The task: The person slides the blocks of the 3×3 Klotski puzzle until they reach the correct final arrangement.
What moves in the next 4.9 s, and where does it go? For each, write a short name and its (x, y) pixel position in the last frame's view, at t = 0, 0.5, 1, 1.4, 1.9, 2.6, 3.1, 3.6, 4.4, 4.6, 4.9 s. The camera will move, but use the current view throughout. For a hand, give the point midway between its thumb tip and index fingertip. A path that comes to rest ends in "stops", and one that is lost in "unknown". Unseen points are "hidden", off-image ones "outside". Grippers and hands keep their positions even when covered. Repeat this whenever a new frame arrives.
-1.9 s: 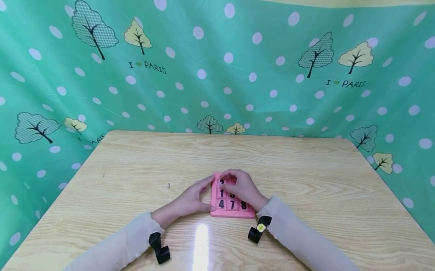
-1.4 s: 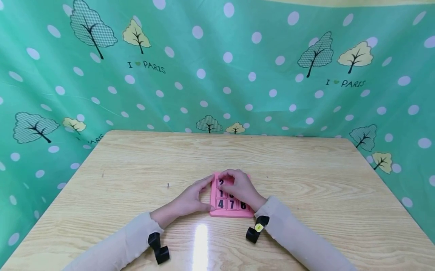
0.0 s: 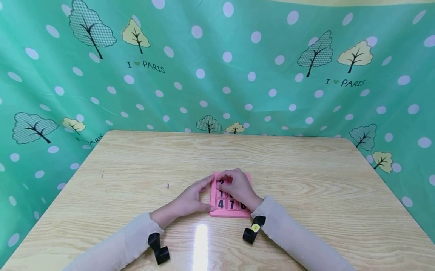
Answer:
pink tile numbered 2: (221, 183) (222, 183) (226, 183) (232, 184) stops
pink tile numbered 1: (221, 193) (221, 193) (221, 193) (221, 193) (221, 193) (221, 193) (222, 193) (221, 188) (222, 184) stops
right hand: (213, 184) (214, 183) (219, 184) (225, 184) (226, 186) (223, 194) (222, 193) (222, 188) (222, 185) stops

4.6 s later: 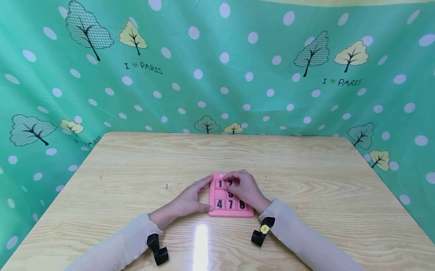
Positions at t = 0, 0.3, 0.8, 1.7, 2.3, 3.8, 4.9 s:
right hand: (221, 185) (220, 184) (221, 184) (224, 196) (224, 205) (220, 207) (220, 198)

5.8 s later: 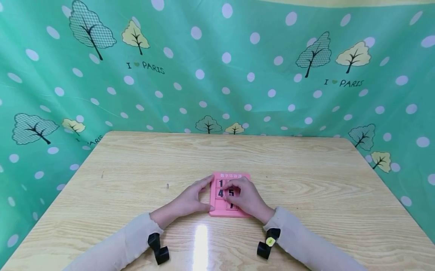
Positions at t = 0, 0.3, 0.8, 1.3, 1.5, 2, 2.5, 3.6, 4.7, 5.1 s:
pink tile numbered 7: (232, 205) (232, 205) (232, 205) (232, 205) (232, 205) (231, 204) (231, 204) (223, 204) stops
right hand: (220, 194) (221, 194) (227, 199) (233, 205) (233, 206) (235, 207) (234, 207) (226, 207) (234, 204) (243, 206)

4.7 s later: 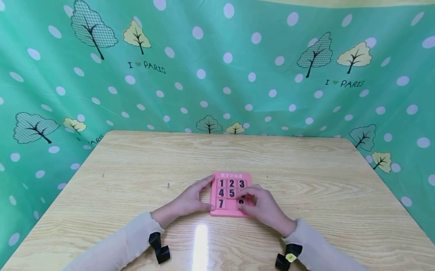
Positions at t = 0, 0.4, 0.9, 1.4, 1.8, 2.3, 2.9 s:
pink tile numbered 8: (241, 204) (241, 205) (240, 204) (236, 204) (233, 204) stops
right hand: (235, 204) (244, 206) (244, 207) (239, 208) (237, 207) stops

